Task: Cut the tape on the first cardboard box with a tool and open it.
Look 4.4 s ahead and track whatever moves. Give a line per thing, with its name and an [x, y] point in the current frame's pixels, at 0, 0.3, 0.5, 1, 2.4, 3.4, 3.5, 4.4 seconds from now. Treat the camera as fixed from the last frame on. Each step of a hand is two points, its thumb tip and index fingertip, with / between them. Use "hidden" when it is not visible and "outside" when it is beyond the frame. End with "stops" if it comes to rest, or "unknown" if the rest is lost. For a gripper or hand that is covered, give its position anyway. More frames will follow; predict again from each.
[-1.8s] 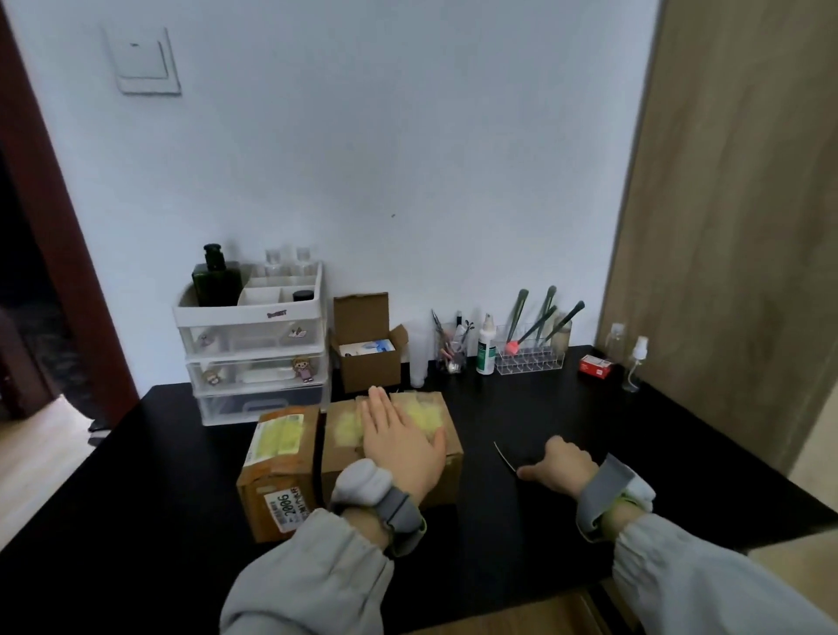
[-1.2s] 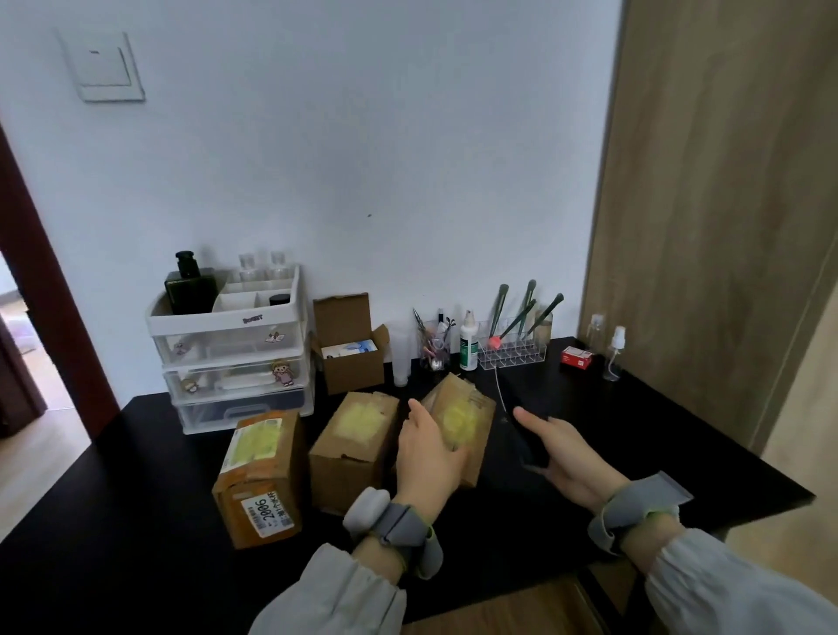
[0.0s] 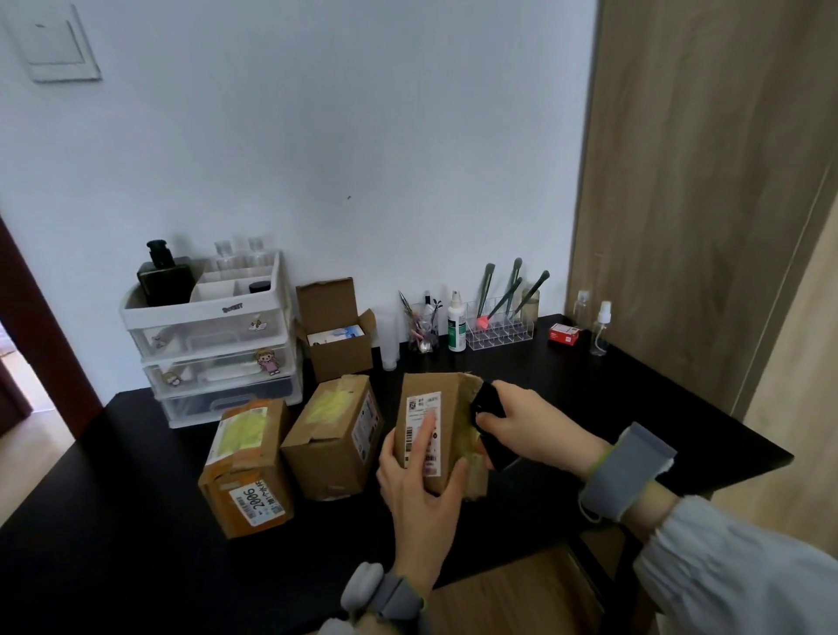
brown cardboard box with yellow tape: [441, 429] [443, 431] [442, 430] [419, 424] [413, 443] [423, 460] [424, 452] [436, 390]
black utility knife: [488, 412] [487, 414] [489, 431] [468, 448] [517, 418] hidden hidden hidden
left hand: [468, 458]/[437, 413] [466, 457]/[439, 412] [453, 451]/[424, 411] [441, 445]/[405, 411] [407, 410]/[410, 420] [429, 460]/[407, 420] [428, 460]/[400, 416] [409, 401]/[405, 360]
right hand: [475, 413]/[479, 410] [477, 426]/[479, 416] [473, 434]/[469, 424] [460, 457]/[467, 450] [506, 410]/[510, 422] [450, 456]/[442, 431] [454, 454]/[447, 419] [448, 386]/[451, 392]

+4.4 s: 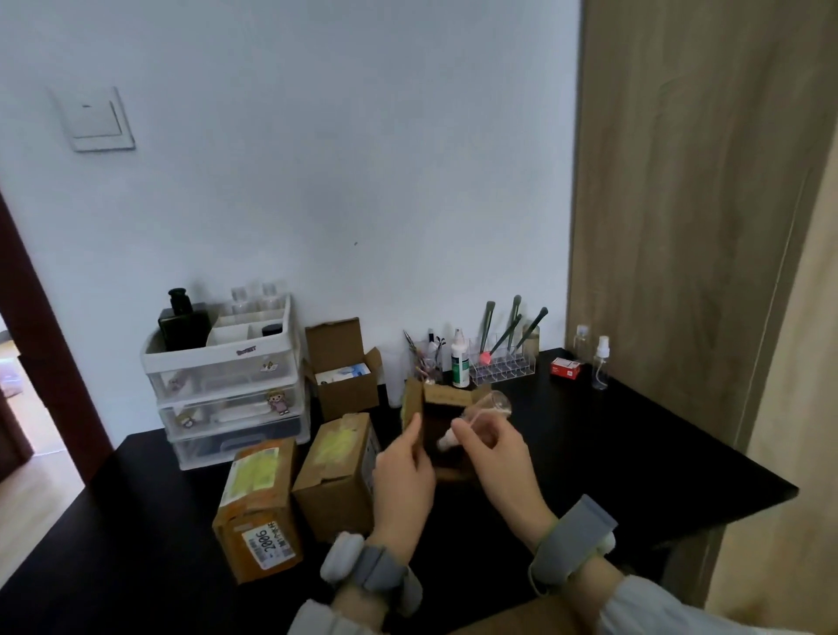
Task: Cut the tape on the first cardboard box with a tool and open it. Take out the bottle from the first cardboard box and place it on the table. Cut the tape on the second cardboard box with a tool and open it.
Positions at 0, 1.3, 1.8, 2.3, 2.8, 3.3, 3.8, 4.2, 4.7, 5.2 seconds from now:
brown cardboard box with yellow tape: [443, 429] [398, 447] stops
brown cardboard box with yellow tape: [335, 474] [362, 472] [340, 458] [355, 438] [341, 453] [349, 466] [343, 471] [324, 481] [329, 487] [337, 481]
black utility knife: hidden [500, 482] [500, 482] [500, 482] [500, 482] [517, 473] [397, 449] [381, 471] [386, 503] [428, 518]
clear spray bottle with white nozzle: [477, 419] [437, 484] [420, 500] stops
left hand: [417, 439]/[411, 399] [361, 458]/[315, 422] [343, 474]/[309, 467] [340, 464]/[320, 438] [360, 496]/[295, 452] [358, 505]/[298, 463] [365, 504]/[292, 459] [361, 515]/[284, 469] [375, 522]/[301, 469] [375, 513]/[309, 470]
right hand: [454, 423]/[457, 430] [430, 502]/[438, 477] [352, 480]/[378, 444] [387, 469]/[379, 432] [514, 433]/[531, 425] [510, 484]/[537, 472] [406, 461]/[402, 444] [387, 470]/[385, 471] [385, 503]/[384, 504] [426, 518]/[423, 531]

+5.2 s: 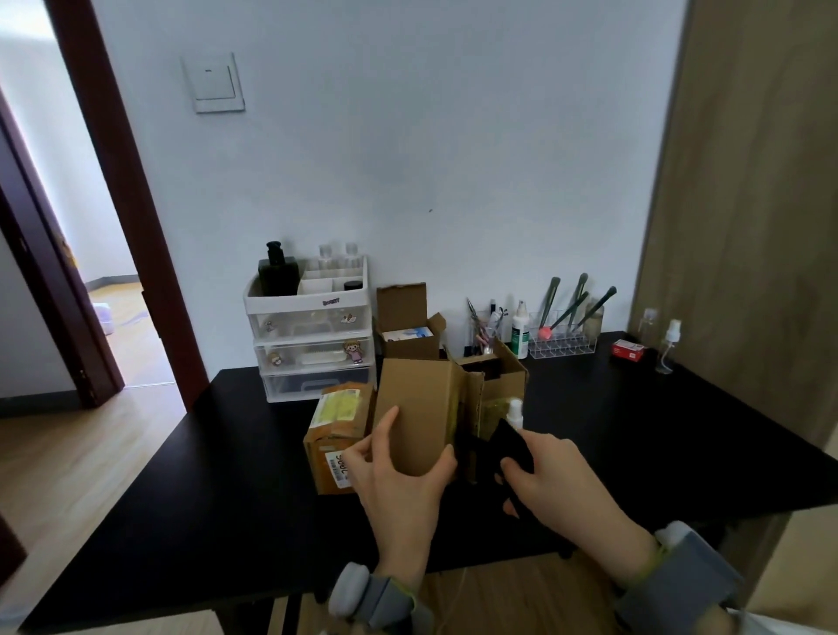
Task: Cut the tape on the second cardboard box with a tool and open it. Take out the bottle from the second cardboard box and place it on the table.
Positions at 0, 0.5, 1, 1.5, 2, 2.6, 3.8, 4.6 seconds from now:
brown cardboard box with yellow tape: [418, 416] [431, 419] [421, 420] [419, 426] [414, 446] [423, 436] [423, 420] [422, 409]
black utility knife: [508, 449] [594, 431] [583, 439] [570, 448] stops
small clear capped bottle: hidden hidden hidden hidden hidden hidden [469, 412] [461, 457]
left hand: [452, 446]/[397, 402] [443, 441]/[389, 409] [438, 439]/[386, 415] [399, 440]/[401, 434] [393, 410]/[364, 377] [390, 437]/[392, 401] [383, 394]/[365, 367] [350, 432]/[346, 447]
right hand: [500, 454]/[497, 465] [587, 434]/[603, 436] [461, 437]/[454, 412] [455, 441]/[431, 393] [420, 458]/[397, 410] [449, 433]/[445, 455] [475, 393]/[452, 379] [445, 479]/[456, 457]

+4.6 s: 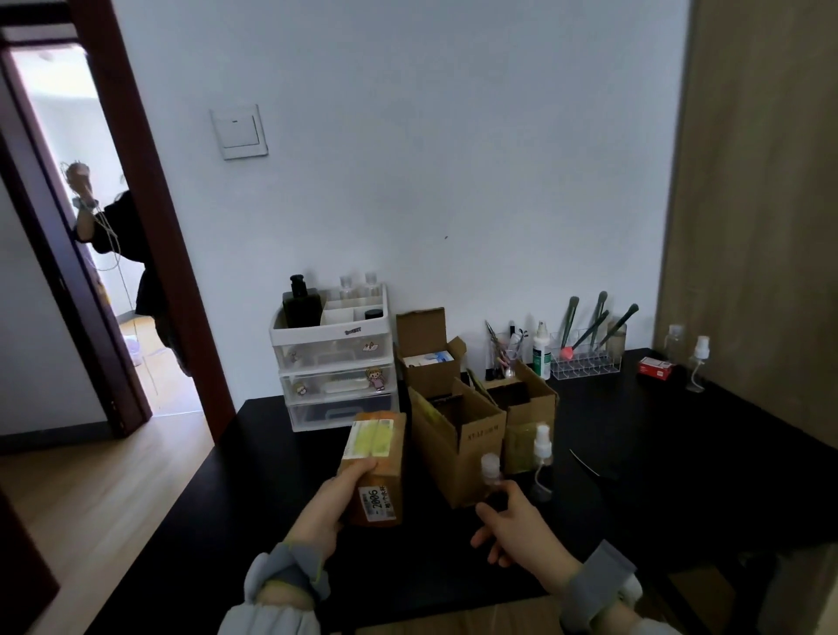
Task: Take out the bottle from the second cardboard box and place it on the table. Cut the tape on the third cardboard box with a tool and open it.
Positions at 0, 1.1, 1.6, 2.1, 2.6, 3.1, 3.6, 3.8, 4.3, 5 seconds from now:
orange-taped cardboard box with white labels: [373, 467] [362, 440] [371, 439] [384, 456] [360, 456] [358, 457] [344, 467] [357, 471] [351, 473] [349, 479]
black utility knife: [604, 473] [604, 473] [604, 473] [611, 474] [659, 416] [428, 462] [407, 473] [413, 467] [424, 507] [622, 455]
left hand: [378, 460]/[374, 475] [336, 467]/[336, 448] [387, 472]/[333, 437] [395, 473]/[332, 452] [382, 474]/[314, 443] [390, 479]/[315, 438] [372, 484]/[300, 446] [394, 505]/[316, 443] [382, 491]/[312, 454] [359, 488]/[302, 465]
right hand: [475, 508]/[486, 485] [389, 458]/[391, 420] [497, 401]/[495, 374] [607, 477]/[643, 474] [640, 420]/[644, 415] [429, 467]/[434, 472] [407, 479]/[412, 477] [412, 470]/[423, 478] [420, 507]/[421, 508] [609, 460]/[627, 469]

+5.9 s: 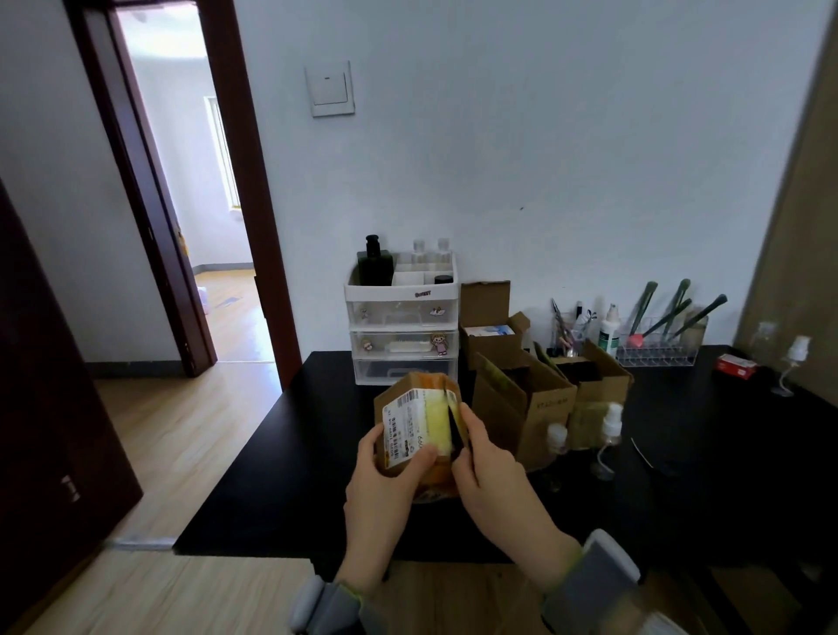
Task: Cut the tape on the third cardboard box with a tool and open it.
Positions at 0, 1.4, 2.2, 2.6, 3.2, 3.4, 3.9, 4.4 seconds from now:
orange-taped cardboard box with white labels: [420, 432] [430, 436] [436, 386] [379, 405] [393, 404] [403, 403] [438, 393] [424, 409]
frosted translucent tube: hidden [425, 441] [393, 423] [379, 415] [387, 415] [393, 415] [408, 416] [424, 417]
left hand: [434, 448]/[389, 417] [406, 461]/[394, 413] [437, 461]/[441, 425] [359, 435]/[341, 396] [370, 433]/[362, 394] [392, 439]/[386, 397] [432, 473]/[439, 435] [377, 437]/[377, 393]
right hand: [453, 445]/[462, 392] [451, 469]/[458, 421] [431, 421]/[443, 418] [457, 435]/[463, 420] [468, 479]/[463, 431] [428, 437]/[418, 401] [448, 408]/[422, 398] [414, 425]/[433, 442]

